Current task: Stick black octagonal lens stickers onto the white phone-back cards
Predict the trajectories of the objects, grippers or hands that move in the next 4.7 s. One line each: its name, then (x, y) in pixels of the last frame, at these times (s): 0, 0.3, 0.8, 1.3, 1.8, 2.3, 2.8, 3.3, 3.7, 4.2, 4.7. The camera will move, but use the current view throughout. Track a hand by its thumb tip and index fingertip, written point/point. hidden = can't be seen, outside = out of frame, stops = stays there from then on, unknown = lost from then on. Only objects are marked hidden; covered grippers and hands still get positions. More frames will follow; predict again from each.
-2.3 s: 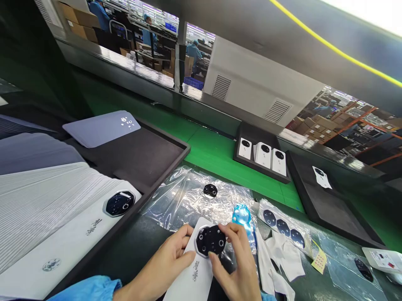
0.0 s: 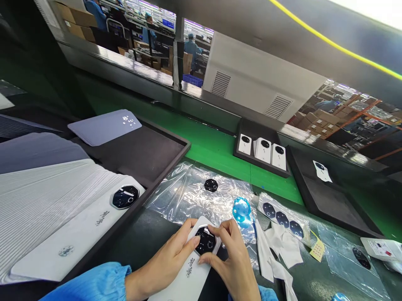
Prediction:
white phone-back card: (189, 267) (189, 265) (190, 263) (185, 264) (184, 264) (189, 262) (182, 266) (187, 265) (192, 265) (192, 258) (192, 257)
black octagonal lens sticker: (205, 241) (205, 240) (204, 238) (202, 238) (201, 237) (203, 239) (197, 246) (199, 246) (203, 243) (204, 230) (204, 227)
left hand: (201, 233)/(207, 224) (200, 232)/(205, 224) (201, 228)/(204, 228) (206, 252)/(204, 232) (208, 247)/(206, 231) (202, 248)/(201, 221) (203, 231)/(193, 241) (202, 226)/(186, 241) (203, 232)/(188, 242) (197, 224)/(191, 233) (202, 239)/(200, 228)
right hand: (197, 250)/(207, 229) (206, 242)/(207, 224) (217, 229)/(207, 228) (215, 233)/(206, 228) (209, 238)/(206, 235) (211, 233)/(213, 249) (204, 236)/(206, 253) (203, 236)/(207, 252) (209, 232)/(208, 245) (220, 235)/(214, 225) (312, 237)/(294, 228)

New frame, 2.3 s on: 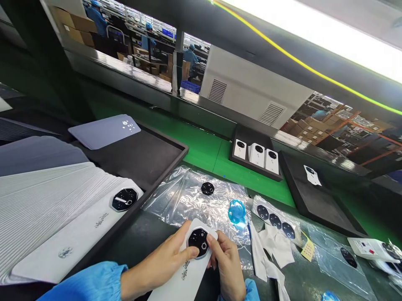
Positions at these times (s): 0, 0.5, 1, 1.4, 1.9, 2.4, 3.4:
white phone-back card: (184, 267) (175, 272) (179, 272) (185, 272) (185, 265) (184, 264) (202, 262)
black octagonal lens sticker: (199, 242) (191, 251) (193, 251) (198, 248) (198, 235) (198, 232) (201, 233)
left hand: (198, 248)/(198, 223) (200, 231)/(190, 242) (199, 226)/(184, 241) (200, 232)/(185, 242) (194, 224)/(188, 233) (199, 239)/(197, 228) (197, 220)/(190, 234)
right hand: (208, 232)/(209, 249) (201, 235)/(203, 253) (200, 235)/(204, 252) (205, 231)/(204, 245) (216, 235)/(211, 226) (298, 234)/(283, 226) (201, 232)/(198, 223)

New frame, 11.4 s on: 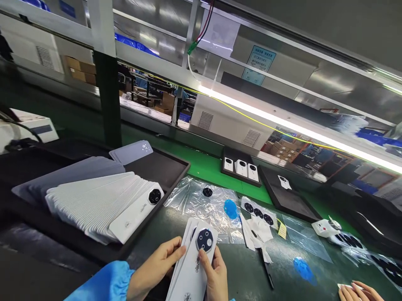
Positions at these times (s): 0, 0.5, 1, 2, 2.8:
white phone-back card: (196, 267) (201, 266) (197, 277) (211, 278) (241, 283)
white phone-back card: (179, 261) (164, 261) (162, 264) (157, 261) (157, 261)
white phone-back card: hidden (186, 260) (181, 266) (183, 272) (182, 268)
left hand: (193, 247)/(196, 254) (174, 237)/(174, 230) (164, 245)/(171, 235) outside/(207, 285) outside/(205, 283)
right hand: (201, 249)/(200, 243) (208, 243)/(205, 245) (210, 252)/(207, 253) (220, 247)/(224, 244) (251, 256)/(252, 249)

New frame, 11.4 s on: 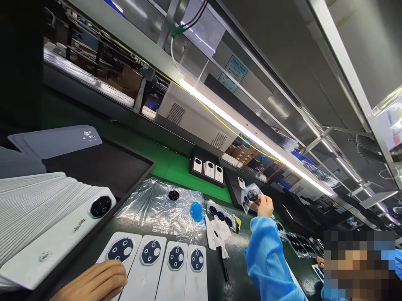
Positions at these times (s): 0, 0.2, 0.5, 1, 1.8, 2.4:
clear strip of black lens stickers: (251, 198) (216, 208) (164, 227) (150, 262) (157, 261) (146, 263)
right hand: (255, 190)/(256, 190) (232, 189)/(229, 192) (185, 205)/(183, 210) (178, 229)/(170, 234) (186, 231)/(170, 220) (173, 223)/(166, 224)

